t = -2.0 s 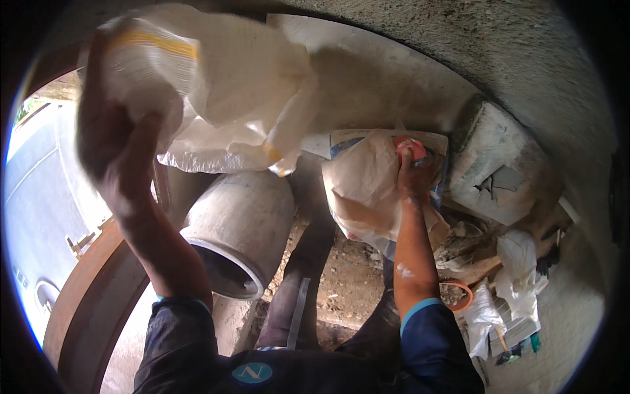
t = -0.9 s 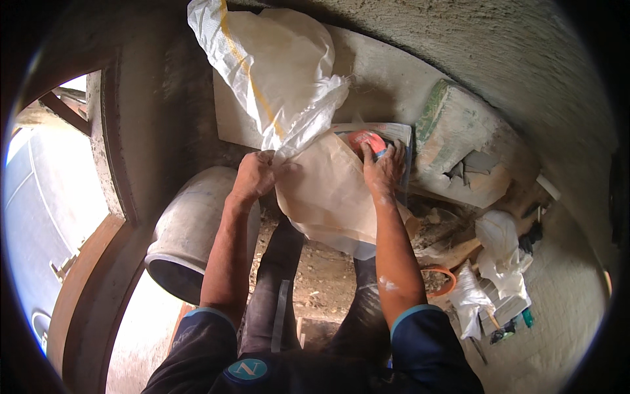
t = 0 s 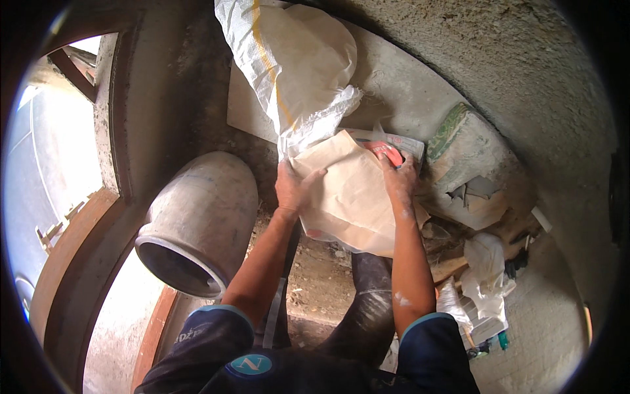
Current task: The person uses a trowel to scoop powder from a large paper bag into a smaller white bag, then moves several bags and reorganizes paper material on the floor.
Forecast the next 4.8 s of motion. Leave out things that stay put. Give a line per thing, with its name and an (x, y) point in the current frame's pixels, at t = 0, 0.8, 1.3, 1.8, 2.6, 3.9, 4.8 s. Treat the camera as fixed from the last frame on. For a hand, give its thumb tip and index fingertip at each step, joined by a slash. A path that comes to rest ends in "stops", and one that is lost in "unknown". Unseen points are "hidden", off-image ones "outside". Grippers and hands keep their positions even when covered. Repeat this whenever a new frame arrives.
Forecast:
white woven sack with yellow stripe: (293, 71) (323, 76) (337, 77) (312, 76) (276, 83) (351, 90) (357, 91)
blue, white and red paper bag with open brown top: (356, 187) (359, 193) (355, 195) (348, 195) (345, 199) (352, 197) (352, 198)
left hand: (322, 173)/(297, 159) (317, 159)/(304, 159) (294, 139)/(306, 142) (290, 135)/(288, 139) (297, 136)/(308, 141) (298, 133)/(314, 136) (289, 123)/(300, 128)
right hand: (384, 156)/(403, 152) (392, 117)/(394, 98) (408, 130)/(407, 120) (384, 125)/(389, 119) (350, 105)/(350, 97) (416, 140)/(416, 140) (423, 110)/(410, 108)

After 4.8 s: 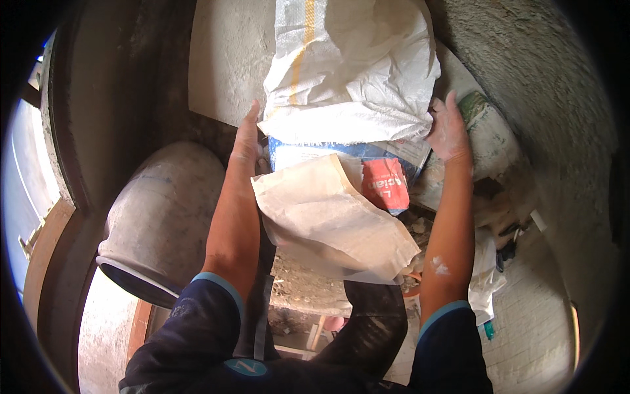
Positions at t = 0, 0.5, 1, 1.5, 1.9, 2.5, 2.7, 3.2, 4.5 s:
white woven sack with yellow stripe: (349, 64) (337, 70) (334, 75) (326, 70) (329, 76) (330, 80) (340, 82) (337, 79) (317, 35)
blue, white and red paper bag with open brown top: (340, 197) (337, 202) (338, 208) (334, 204) (335, 209) (335, 213) (341, 211) (340, 210) (343, 190)
left hand: (263, 104)/(277, 109) (269, 107)/(279, 108) (266, 114)/(278, 112) (270, 113)/(284, 111) (269, 122)/(280, 120) (274, 121)/(285, 120) (279, 125)/(290, 124) (280, 135)/(295, 138) (386, 134)/(378, 118)
right hand: (435, 94)/(416, 90) (380, 79)/(376, 84) (365, 88)/(367, 89) (358, 92)/(361, 91) (361, 93)/(363, 91) (360, 95)/(362, 92) (368, 98)/(370, 94) (392, 117)/(394, 110) (401, 119)/(399, 122)

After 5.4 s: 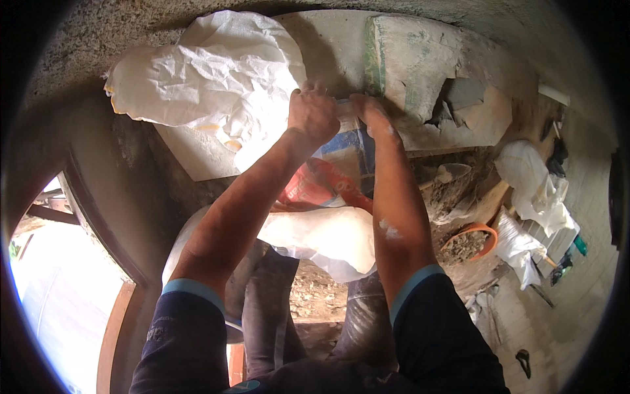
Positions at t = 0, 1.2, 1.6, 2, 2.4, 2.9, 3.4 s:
blue, white and red paper bag with open brown top: (325, 187) (320, 179) (319, 187) (321, 186) (320, 188) (326, 190) (304, 189)
left hand: (331, 103)/(327, 102) (330, 92)/(326, 94) (329, 100)/(325, 98) (339, 105)/(334, 103) (344, 109)/(341, 107) (355, 116)/(347, 92) (252, 113)/(251, 102)
right hand: (355, 95)/(354, 102) (347, 100)/(342, 111) (342, 107)/(336, 110) (348, 104)/(339, 103) (346, 102)/(337, 105) (345, 101)/(342, 102) (325, 130)/(344, 106)

